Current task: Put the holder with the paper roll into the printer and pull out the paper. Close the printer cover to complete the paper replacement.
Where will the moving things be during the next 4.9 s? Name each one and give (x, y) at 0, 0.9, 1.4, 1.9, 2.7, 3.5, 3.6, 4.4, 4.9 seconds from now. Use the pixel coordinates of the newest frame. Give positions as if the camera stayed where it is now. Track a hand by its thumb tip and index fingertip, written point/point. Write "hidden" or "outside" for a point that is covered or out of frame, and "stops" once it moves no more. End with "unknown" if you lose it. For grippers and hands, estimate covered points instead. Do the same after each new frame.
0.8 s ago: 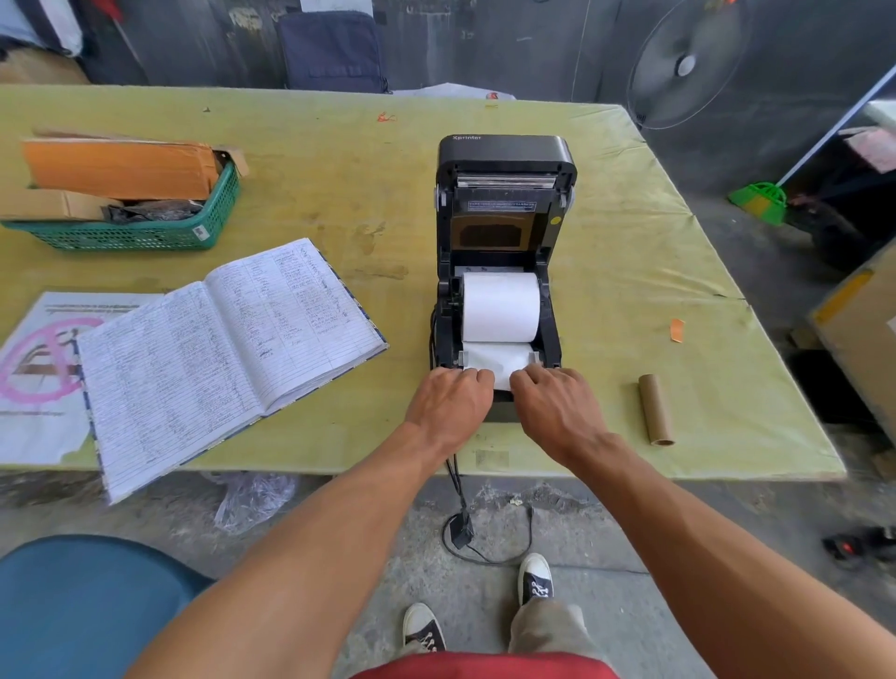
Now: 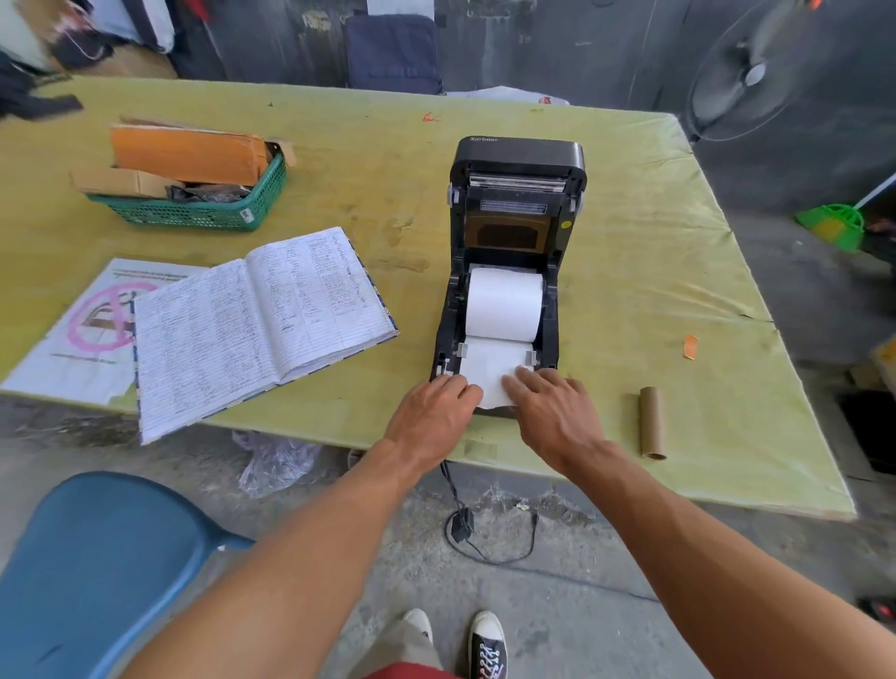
white paper roll with loose end: (501, 322) (500, 332) (502, 330) (504, 332) (504, 332) (507, 336) (506, 336) (503, 347) (503, 347)
left hand: (454, 403)/(468, 405) (451, 400)/(480, 363) (462, 396)/(482, 357) (458, 401)/(480, 365) (465, 369)/(446, 399) (468, 392)/(474, 376) (475, 388)/(474, 373) (462, 122)/(454, 165) (461, 152)/(463, 200)
right hand: (519, 406)/(507, 380) (519, 406)/(505, 376) (526, 405)/(510, 369) (520, 416)/(507, 379) (534, 383)/(525, 397) (512, 396)/(519, 374) (508, 395)/(518, 369) (574, 135)/(601, 154) (572, 157)/(579, 190)

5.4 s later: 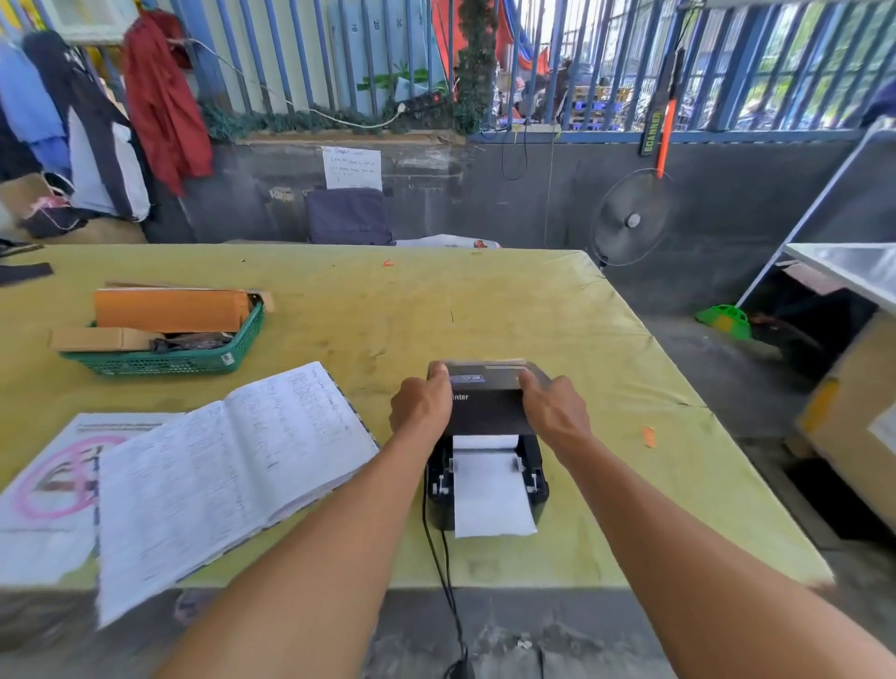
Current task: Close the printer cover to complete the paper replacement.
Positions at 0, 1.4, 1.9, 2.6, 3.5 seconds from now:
black printer cover: (486, 393) (485, 427) stops
left hand: (436, 366)/(435, 400) (438, 468)/(427, 460) (438, 470)/(415, 457) stops
right hand: (527, 369)/(545, 390) (528, 478)/(534, 474) stops

